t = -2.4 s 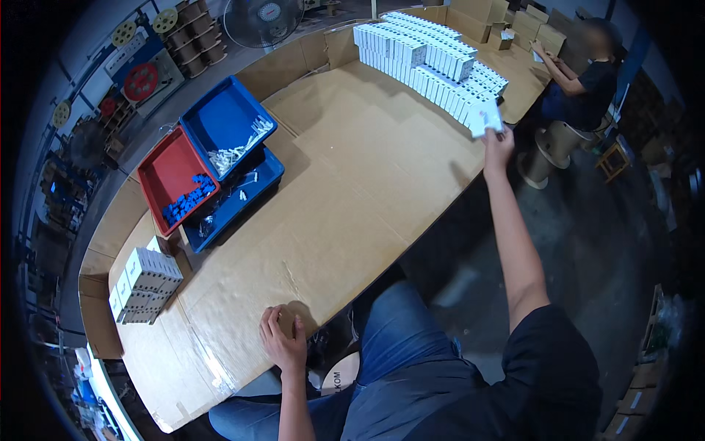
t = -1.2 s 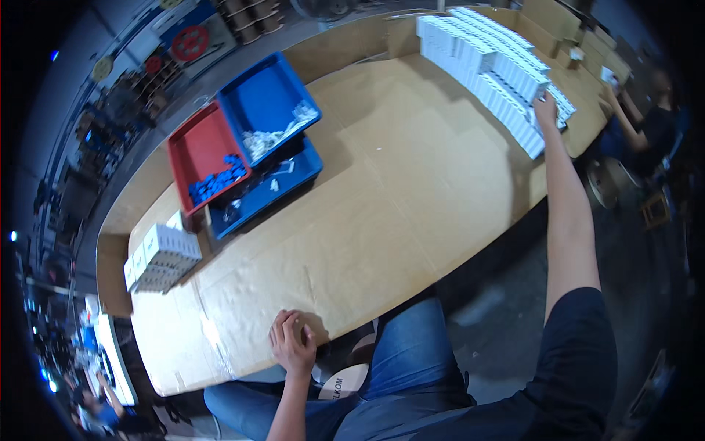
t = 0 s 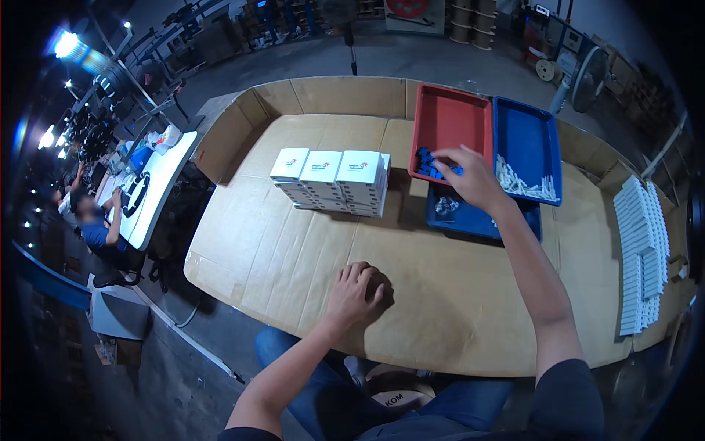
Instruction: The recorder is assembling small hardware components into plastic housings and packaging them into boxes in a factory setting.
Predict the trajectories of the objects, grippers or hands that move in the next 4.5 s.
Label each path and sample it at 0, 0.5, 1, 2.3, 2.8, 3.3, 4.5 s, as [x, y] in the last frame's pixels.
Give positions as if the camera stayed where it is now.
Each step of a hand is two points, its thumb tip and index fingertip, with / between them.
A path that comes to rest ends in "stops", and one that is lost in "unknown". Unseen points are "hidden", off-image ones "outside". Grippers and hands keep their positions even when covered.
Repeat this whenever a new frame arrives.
white plastic housing base: [384, 162] [377, 165] [369, 153] [447, 367] [454, 359] [443, 359] [453, 359]
flat white housing lid: hidden [374, 162] [367, 149] [455, 366] [460, 361] [446, 366] [457, 362]
left hand: [382, 288]/[374, 270] [379, 292]/[372, 271] [377, 293]/[371, 271] [444, 352]/[464, 350] [436, 356]/[458, 342] [434, 349]/[455, 347] [448, 365]/[462, 352]
right hand: [441, 161]/[440, 153] [368, 168]/[371, 157] [369, 156]/[367, 138] [459, 372]/[468, 348] [451, 379]/[462, 353] [433, 381]/[445, 353] [459, 372]/[456, 342]

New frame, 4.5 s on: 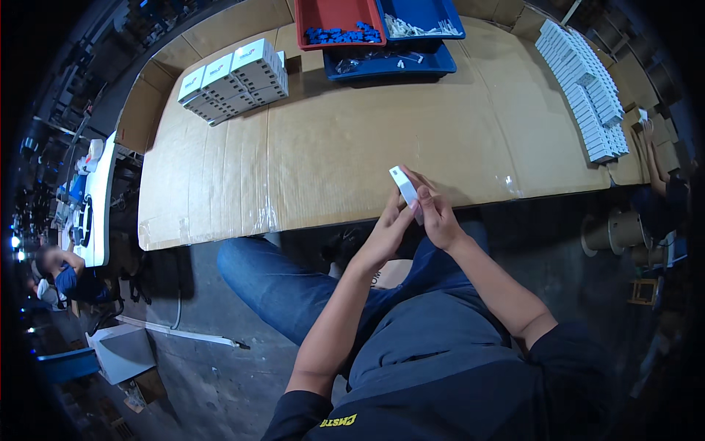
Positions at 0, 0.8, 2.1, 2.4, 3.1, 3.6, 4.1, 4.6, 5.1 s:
white plastic housing base: [404, 187] [392, 202] [381, 197] [377, 189] [389, 199] [381, 206] [387, 204] [377, 197] [397, 209]
flat white housing lid: [412, 193] [402, 201] [390, 199] [385, 189] [396, 197] [388, 202] [395, 203] [387, 197] [406, 213]
left hand: [401, 197]/[416, 187] [379, 189]/[409, 191] [370, 187]/[394, 188] [374, 186]/[374, 167] [405, 222]/[371, 168] [399, 220]/[375, 180] [390, 218]/[377, 184] [356, 189]/[387, 179] [377, 184]/[414, 187]
right hand: [415, 196]/[400, 172] [389, 232]/[392, 176] [389, 217]/[383, 179] [389, 209]/[388, 175] [400, 195]/[387, 187] [396, 203]/[381, 200] [399, 201]/[386, 217] [393, 237]/[397, 180] [400, 241]/[397, 187]

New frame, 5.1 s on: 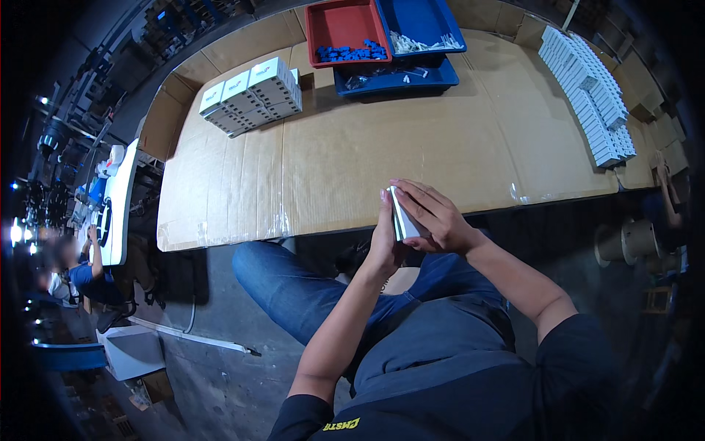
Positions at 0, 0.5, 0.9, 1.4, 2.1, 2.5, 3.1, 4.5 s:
white plastic housing base: [399, 214] [402, 194] [392, 205] [377, 205] [386, 163] [377, 182] [382, 155] [388, 147]
flat white housing lid: [408, 218] [413, 199] [398, 199] [400, 208] [428, 153] [444, 177] [439, 149] [435, 141]
left hand: [380, 191]/[416, 195] [402, 197]/[393, 172] [399, 217]/[384, 180] [368, 214]/[374, 185] [388, 184]/[377, 157] [399, 222]/[390, 192] [410, 195]/[396, 168] [420, 190]/[401, 159]
right hand: [401, 244]/[397, 193] [424, 189]/[413, 178] [400, 206]/[393, 191] [411, 200]/[396, 202] [431, 166]/[434, 146] [442, 205]/[441, 185] [442, 174]/[442, 163] [449, 167]/[439, 156]

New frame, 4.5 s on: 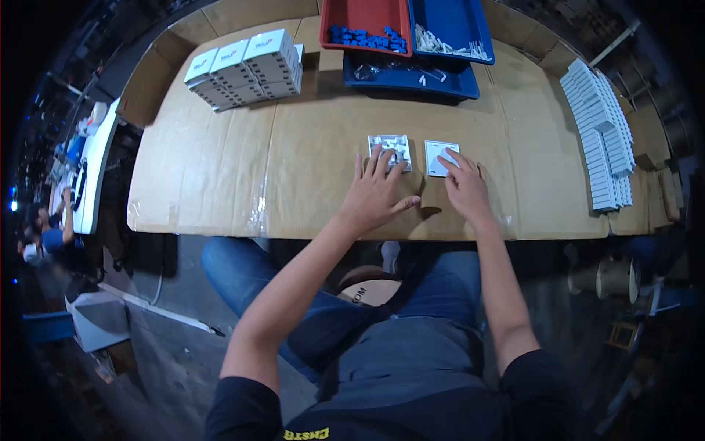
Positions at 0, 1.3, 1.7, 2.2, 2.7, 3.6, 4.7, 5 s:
small clear zip bag: hidden hidden [363, 72] [393, 198] [399, 199] [395, 200] [395, 216] [391, 220]
left hand: [415, 207]/[400, 169] [405, 204]/[384, 163] [390, 193]/[370, 165] [376, 190]/[381, 195] [409, 222]/[401, 213] [402, 217]/[397, 215] [389, 232]/[400, 202] [392, 233]/[400, 206]
right hand: [449, 185]/[440, 170] [370, 70]/[374, 67] [376, 74]/[379, 70] [406, 195]/[405, 197] [409, 201]/[410, 205] [408, 205]/[407, 194] [403, 211]/[398, 209] [406, 212]/[401, 211]

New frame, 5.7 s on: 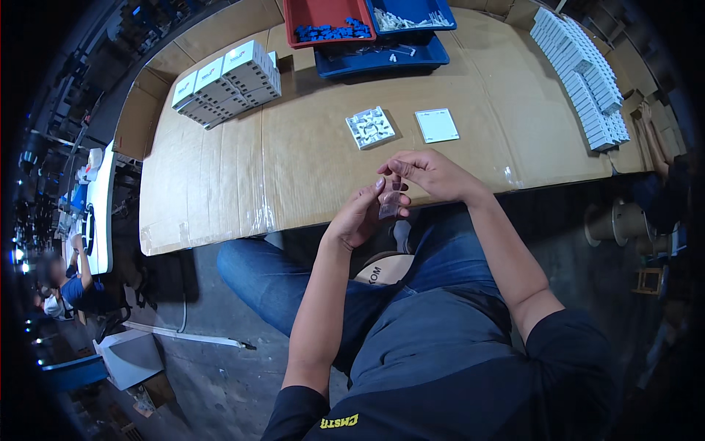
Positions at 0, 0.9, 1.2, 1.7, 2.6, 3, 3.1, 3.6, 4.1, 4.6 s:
small clear zip bag: [389, 198] [365, 173] [367, 173] [372, 176] [368, 170] [371, 171] [373, 173] stops
thin translucent sleeve: hidden hidden hidden hidden [407, 31] [378, 157] [379, 162] hidden hidden hidden
left hand: [380, 178]/[402, 187] [349, 161]/[380, 161] [350, 161]/[380, 158] [357, 162]/[386, 161] [352, 158]/[380, 153] [356, 157]/[384, 158] [357, 158]/[384, 162] [359, 161]/[380, 161] stops
right hand: [393, 167]/[384, 176] [406, 74]/[402, 76] [407, 27]/[407, 28] [402, 26]/[403, 21] [411, 32]/[406, 31] [386, 148]/[384, 144] [386, 155]/[384, 150] [376, 167]/[373, 166] [363, 167]/[363, 162] [358, 172]/[357, 162]

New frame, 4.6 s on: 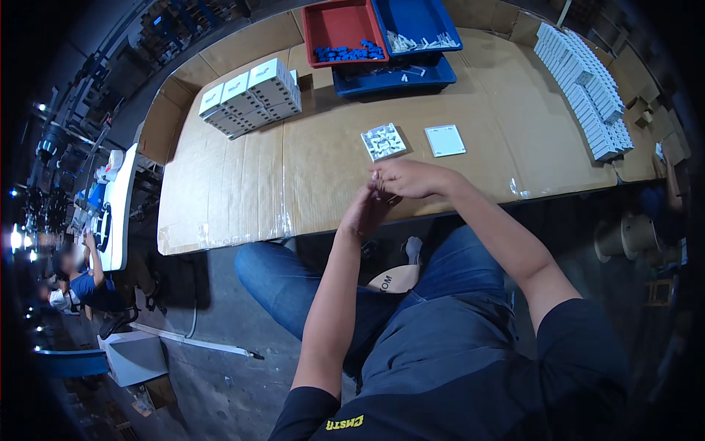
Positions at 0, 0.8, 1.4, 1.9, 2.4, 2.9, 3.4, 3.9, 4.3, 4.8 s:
small clear zip bag: [382, 190] [374, 180] [380, 179] [376, 176] [385, 182] [386, 186] [388, 187] [384, 189] [384, 182] [378, 179]
small white wall plug: hidden hidden [426, 26] [414, 97] [393, 163] [387, 182] [387, 192] [385, 193] [385, 191] [380, 189]
right hand: [369, 182]/[368, 174] [434, 39]/[426, 40] [420, 32]/[416, 29] [417, 97]/[409, 95] [397, 160]/[397, 155] [390, 177]/[387, 176] [382, 175]/[381, 180] [382, 181]/[382, 187] [396, 89]/[392, 92] [419, 39]/[412, 38]

